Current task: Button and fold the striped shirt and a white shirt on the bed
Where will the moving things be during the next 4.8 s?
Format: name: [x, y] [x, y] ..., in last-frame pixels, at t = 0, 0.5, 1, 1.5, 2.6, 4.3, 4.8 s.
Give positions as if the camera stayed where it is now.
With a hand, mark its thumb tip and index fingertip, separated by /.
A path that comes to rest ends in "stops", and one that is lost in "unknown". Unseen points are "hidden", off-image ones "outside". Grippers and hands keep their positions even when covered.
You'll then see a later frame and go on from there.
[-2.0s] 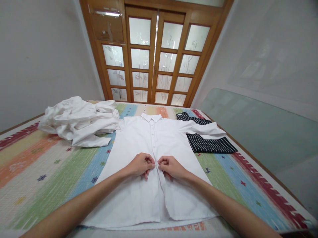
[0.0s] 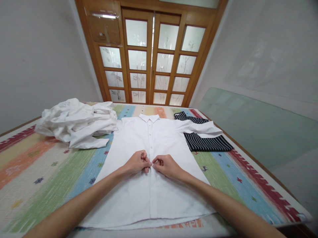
left hand: [155, 165]/[144, 158] [155, 165]/[144, 158] [149, 166]/[148, 161] [146, 167]/[151, 167] [107, 165]/[103, 169] [153, 157]/[156, 147] [154, 158]/[156, 147]
right hand: [155, 166]/[153, 166] [153, 165]/[154, 168] [154, 165]/[155, 166] [154, 167]/[151, 167] [197, 166]/[201, 171] [208, 128]/[213, 126] [206, 116]/[214, 106]

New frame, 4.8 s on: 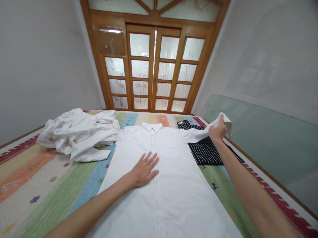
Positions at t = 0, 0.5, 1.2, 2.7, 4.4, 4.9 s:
left hand: [158, 173]/[161, 159] [160, 143]/[148, 128] [154, 139]/[146, 136] [138, 145]/[137, 138] unknown
right hand: [213, 127]/[221, 116] [166, 142]/[155, 137] [175, 144]/[170, 142] [184, 146]/[179, 145] [173, 141]/[176, 138] [178, 138]/[178, 136]

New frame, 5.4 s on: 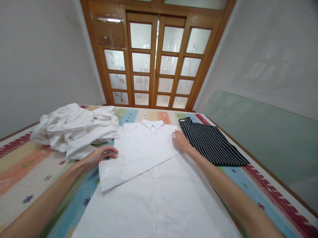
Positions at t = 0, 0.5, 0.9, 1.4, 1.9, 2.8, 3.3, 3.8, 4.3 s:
left hand: [115, 151]/[115, 154] [117, 163]/[117, 159] [118, 161]/[118, 157] [120, 158]/[121, 154] [123, 155]/[123, 152] [116, 146]/[112, 151] [115, 146]/[112, 151] [115, 146]/[112, 151] [123, 150]/[115, 156]
right hand: [174, 138]/[173, 134] [170, 139]/[172, 134] [179, 132]/[172, 129] [176, 129]/[174, 129] [177, 127]/[176, 128] [179, 137]/[181, 136] [179, 133]/[182, 134] [182, 131]/[182, 131] [184, 138]/[184, 137]

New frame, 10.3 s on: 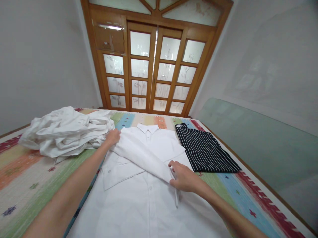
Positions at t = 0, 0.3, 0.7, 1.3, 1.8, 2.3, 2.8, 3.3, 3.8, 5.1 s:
left hand: [119, 133]/[119, 134] [119, 134]/[117, 134] [118, 135]/[116, 135] [116, 134]/[118, 133] [117, 140]/[114, 141] [118, 141]/[114, 147] [112, 141]/[110, 142] [133, 151]/[132, 144] [121, 159]/[124, 151] unknown
right hand: [174, 181]/[169, 169] [183, 168]/[178, 169] [185, 163]/[182, 159] [186, 163]/[181, 159] [164, 155]/[162, 150] [159, 158]/[158, 150] [159, 160]/[159, 150] [156, 158]/[155, 148] [168, 164]/[164, 155] [175, 151]/[174, 153]

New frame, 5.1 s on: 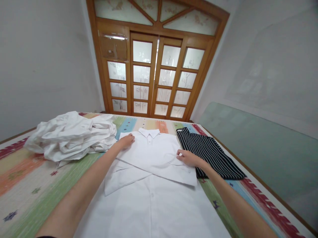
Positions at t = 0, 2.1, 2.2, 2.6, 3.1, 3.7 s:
right hand: [177, 157]/[176, 158] [122, 162]/[121, 161] [115, 166]/[116, 163] [117, 155]/[118, 155] [126, 136]/[126, 137] [154, 145]/[154, 145]

